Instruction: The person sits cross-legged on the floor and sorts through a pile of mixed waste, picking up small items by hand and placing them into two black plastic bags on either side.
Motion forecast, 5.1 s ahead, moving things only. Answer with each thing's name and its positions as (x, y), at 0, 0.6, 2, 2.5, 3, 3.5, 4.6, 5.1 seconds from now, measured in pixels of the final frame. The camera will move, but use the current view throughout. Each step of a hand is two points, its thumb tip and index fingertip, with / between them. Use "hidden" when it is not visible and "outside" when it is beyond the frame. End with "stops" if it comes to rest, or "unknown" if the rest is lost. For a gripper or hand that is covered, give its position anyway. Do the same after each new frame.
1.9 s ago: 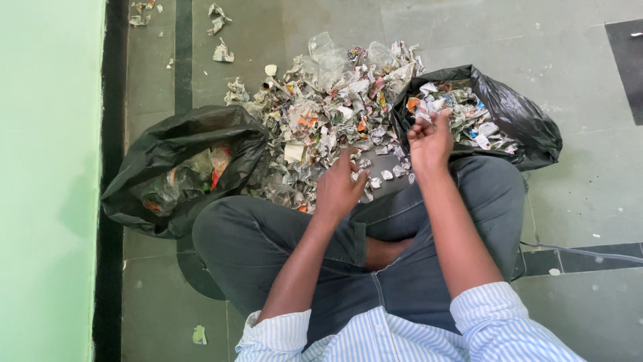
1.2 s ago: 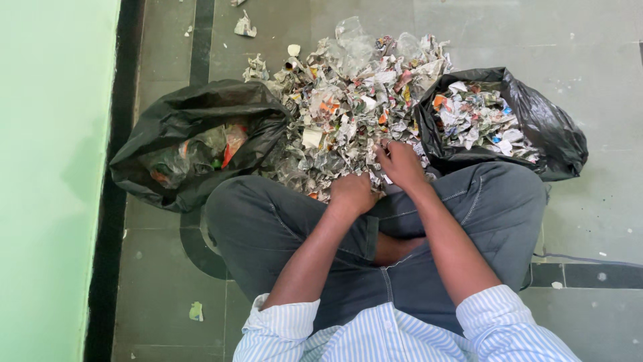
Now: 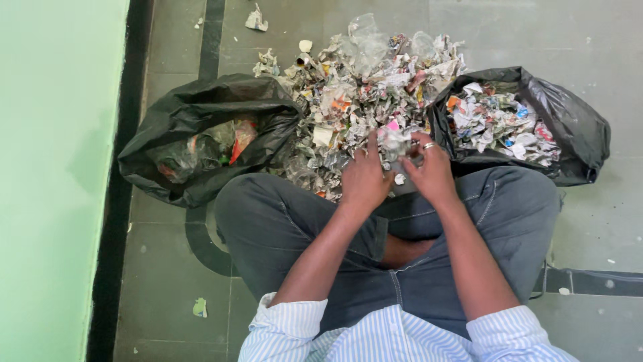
pink and white paper scrap: (393, 129) (397, 131) (397, 159) (391, 161) (396, 156) (395, 155) (396, 158) (458, 116)
left hand: (394, 175)/(367, 136) (377, 159)/(361, 135) (391, 157)/(387, 137) (383, 156)/(377, 149) (384, 159)/(386, 144) (385, 154)/(384, 144) (386, 159)/(385, 153) (398, 166)/(390, 134)
right hand: (403, 156)/(409, 139) (399, 148)/(406, 137) (396, 148)/(395, 139) (391, 154)/(393, 147) (394, 154)/(394, 142) (395, 152)/(391, 147) (391, 160)/(385, 151) (453, 123)/(443, 122)

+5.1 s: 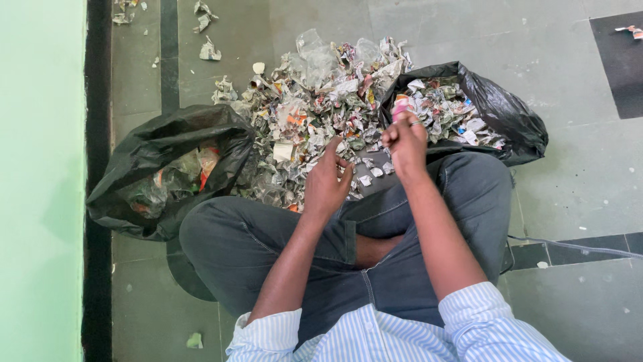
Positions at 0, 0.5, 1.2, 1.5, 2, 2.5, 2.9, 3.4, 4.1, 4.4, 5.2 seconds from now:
pink and white paper scrap: (401, 110) (460, 100) stops
left hand: (352, 166)/(338, 137) (349, 198)/(338, 186) (358, 205)/(343, 196) (364, 199)/(346, 179) (362, 201)/(346, 183) (354, 199)/(345, 188) (360, 203)/(343, 192) (357, 202)/(342, 189) (350, 161)/(349, 154) (301, 152)/(302, 151) (177, 147)/(173, 161)
right hand: (401, 117)/(393, 117) (352, 167)/(355, 148) (333, 172)/(323, 139) (365, 148)/(356, 122) (367, 138)/(369, 133) (356, 179)/(352, 169) (337, 141)/(333, 138) (333, 142)/(332, 139) (357, 156)/(357, 156) (351, 162)/(351, 158) (353, 167)/(356, 162)

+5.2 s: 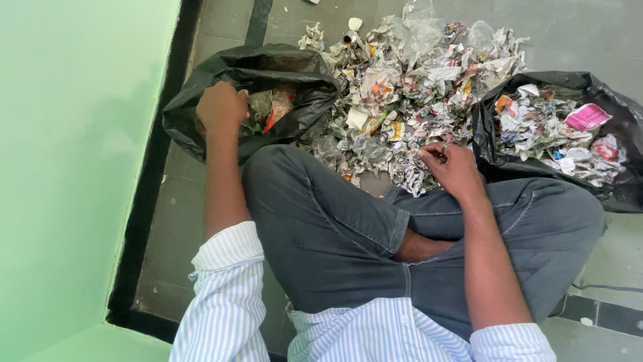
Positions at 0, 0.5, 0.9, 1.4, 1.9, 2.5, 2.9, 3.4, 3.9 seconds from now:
left hand: (246, 86)/(238, 100) (400, 149)/(395, 134) (405, 146)/(402, 126) (411, 139)/(402, 133) (392, 173)/(379, 156) (391, 171)/(381, 157) (396, 170)/(384, 154) (401, 168)/(386, 150) (401, 163)/(390, 147)
right hand: (419, 155)/(423, 150) (410, 140)/(413, 140) (412, 135)/(407, 116) (419, 127)/(412, 128) (432, 128)/(426, 133) (409, 163)/(409, 154) (410, 131)/(420, 136) (410, 130)/(427, 115) (408, 144)/(412, 122)

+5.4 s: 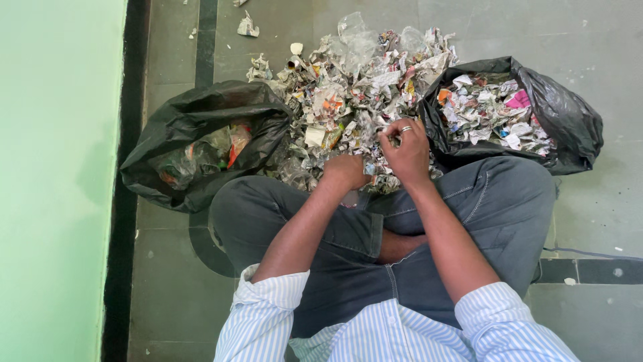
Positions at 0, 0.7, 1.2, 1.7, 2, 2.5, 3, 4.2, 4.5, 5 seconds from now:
bunch of newspaper scraps: (393, 138) (387, 142) (386, 147) (384, 150) (385, 153) (383, 151) (385, 154) (376, 154) (407, 131) (471, 105)
left hand: (373, 178)/(355, 164) (369, 179)/(355, 167) (370, 181)/(364, 150) (371, 181)/(356, 168) stops
right hand: (382, 137)/(391, 127) (379, 141)/(382, 132) (373, 145)/(380, 147) (379, 154)/(381, 147) (378, 155)/(377, 148) (374, 144)/(381, 148) (373, 150)/(377, 153) (377, 154)/(370, 152) (410, 133)/(406, 124) (477, 107)/(492, 104)

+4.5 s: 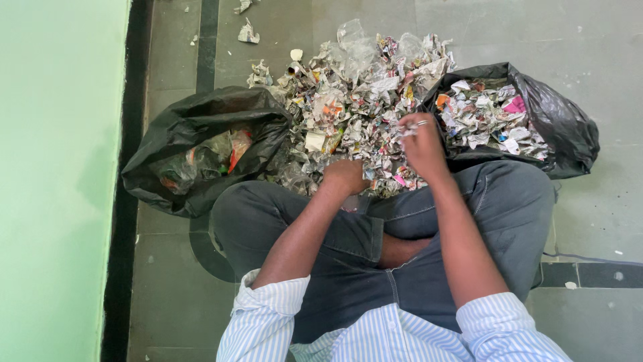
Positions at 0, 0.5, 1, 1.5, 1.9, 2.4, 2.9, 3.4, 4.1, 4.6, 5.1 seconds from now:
bunch of newspaper scraps: (406, 132) (469, 105) (469, 105) hidden hidden hidden hidden hidden hidden hidden hidden
left hand: (371, 183)/(357, 168) (370, 184)/(356, 168) (365, 182)/(354, 169) (370, 176)/(354, 162) (366, 146)/(355, 143) (353, 142)/(352, 139) (358, 143)/(357, 129) (360, 142)/(359, 124) (357, 137)/(359, 125) (365, 142)/(363, 138) (365, 142)/(362, 139)
right hand: (409, 133)/(405, 125) (475, 107)/(490, 104) (373, 177)/(370, 164) (374, 148)/(378, 125) (366, 154)/(371, 144) (374, 149)/(371, 133) (364, 147)/(368, 125) (366, 146)/(368, 138) (370, 142)/(368, 139) (377, 140)/(373, 136) (374, 144)/(371, 135)

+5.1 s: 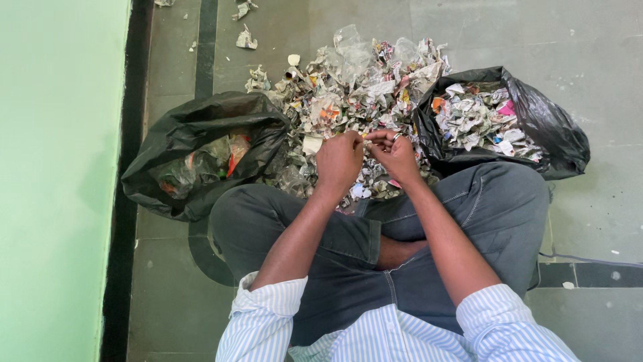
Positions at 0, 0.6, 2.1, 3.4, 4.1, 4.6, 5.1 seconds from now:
small yellow and pink wrapper: (365, 137) (365, 141) (372, 141) (369, 139) (374, 138) (374, 139) (385, 136)
left hand: (361, 144)/(358, 141) (363, 142)/(357, 143) (368, 154)/(361, 153) (369, 157)/(362, 155) (362, 153)/(355, 152) (373, 150)/(367, 147) (362, 140)/(358, 139)
right hand: (370, 147)/(368, 137) (369, 145)/(365, 135) (363, 159)/(359, 150) (363, 160)/(364, 150) (372, 155)/(368, 146) (371, 152)/(372, 146) (384, 141)/(383, 137)

